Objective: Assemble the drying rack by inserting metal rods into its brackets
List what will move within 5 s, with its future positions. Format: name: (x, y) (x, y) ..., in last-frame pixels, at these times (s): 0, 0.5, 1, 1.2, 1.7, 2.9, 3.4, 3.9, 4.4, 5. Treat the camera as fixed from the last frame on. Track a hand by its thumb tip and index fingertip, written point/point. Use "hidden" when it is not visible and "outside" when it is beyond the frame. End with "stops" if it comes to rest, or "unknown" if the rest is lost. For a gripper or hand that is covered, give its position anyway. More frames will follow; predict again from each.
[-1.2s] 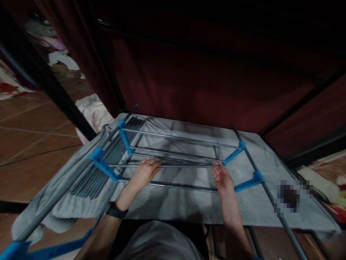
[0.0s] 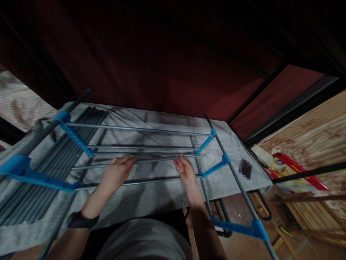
gray metal rod: (149, 160) (156, 160) (151, 159) (148, 158) (138, 149) (146, 162) (154, 163) (154, 164) (150, 165) (153, 162)
left hand: (132, 165)/(137, 162) (112, 164)/(117, 161) (106, 160)/(98, 153) (117, 161)/(113, 153) (146, 152)/(133, 133) (153, 165)/(165, 156) (133, 167)/(139, 166) (114, 173)/(122, 169) (115, 173)/(121, 170) (114, 171)/(116, 168)
right hand: (180, 158)/(181, 157) (183, 158)/(184, 159) (180, 158)/(182, 159) (178, 158)/(180, 157) (166, 157)/(164, 157) (175, 159)/(174, 156) (182, 159)/(182, 160) (185, 160)/(185, 160) (188, 160)/(188, 160) (190, 158)/(190, 159)

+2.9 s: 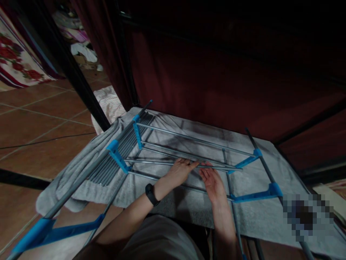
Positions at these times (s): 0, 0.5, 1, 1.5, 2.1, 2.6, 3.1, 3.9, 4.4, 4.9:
left hand: (188, 169)/(199, 164) (170, 165)/(174, 166) (156, 166)/(161, 165) (156, 166)/(160, 166) (155, 164)/(156, 162) (153, 164)/(152, 161) (153, 166)/(153, 162) (149, 161)/(148, 159) (149, 159)/(147, 157) (154, 161)/(160, 159)
right hand: (210, 169)/(209, 166) (215, 171)/(214, 173) (216, 174)/(216, 174) (220, 175)/(220, 175) (223, 173)/(224, 174) (227, 173)/(228, 175) (229, 172)/(231, 176) (229, 171)/(232, 177) (230, 173)/(232, 176) (232, 177)/(232, 179)

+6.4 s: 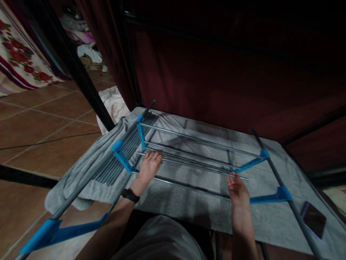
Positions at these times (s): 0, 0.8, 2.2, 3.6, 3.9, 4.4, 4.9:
gray metal rod: (187, 164) (189, 161) (191, 165) (186, 168) (185, 168) (178, 167) (176, 166)
left hand: (156, 161)/(162, 159) (155, 161)/(159, 157) (164, 164)/(157, 163) (169, 167)/(171, 166) (172, 167)/(173, 168) (175, 170)/(178, 169) (175, 168)/(178, 167)
right hand: (234, 176)/(237, 176) (236, 165)/(239, 171) (251, 171)/(240, 172) (229, 173)/(227, 175) (225, 174)/(224, 175) (216, 173)/(214, 174) (212, 172)/(213, 174)

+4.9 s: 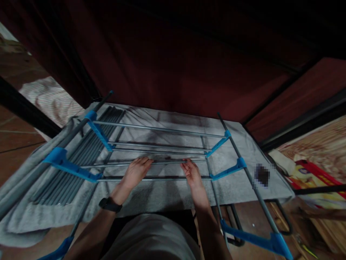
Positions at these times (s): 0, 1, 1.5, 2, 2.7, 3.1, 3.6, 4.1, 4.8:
gray metal rod: (151, 162) (164, 155) (180, 148) (191, 128) (152, 156) (156, 159) (158, 155) (157, 152) (165, 150)
left hand: (150, 165)/(153, 163) (145, 159)/(146, 157) (160, 156)/(160, 155) (156, 155)/(159, 150) (141, 158)/(141, 151) (139, 156)/(141, 155) (126, 153)/(127, 152) (126, 153)/(128, 152) (133, 153)/(135, 152)
right hand: (188, 160)/(189, 161) (188, 155)/(187, 152) (182, 149)/(181, 141) (182, 135)/(181, 123) (158, 161)/(151, 152) (158, 163)/(153, 155) (182, 159)/(178, 151) (209, 158)/(211, 156) (210, 147)/(210, 148)

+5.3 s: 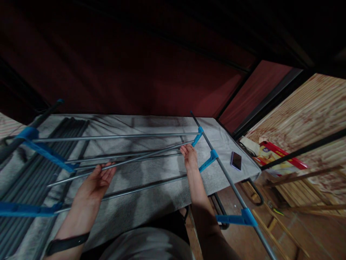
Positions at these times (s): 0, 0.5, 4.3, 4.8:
gray metal rod: (141, 157) (140, 157) (137, 147) (133, 150)
left hand: (102, 169)/(103, 167) (102, 166)/(103, 165) (100, 148)/(98, 154) (99, 147)/(98, 154)

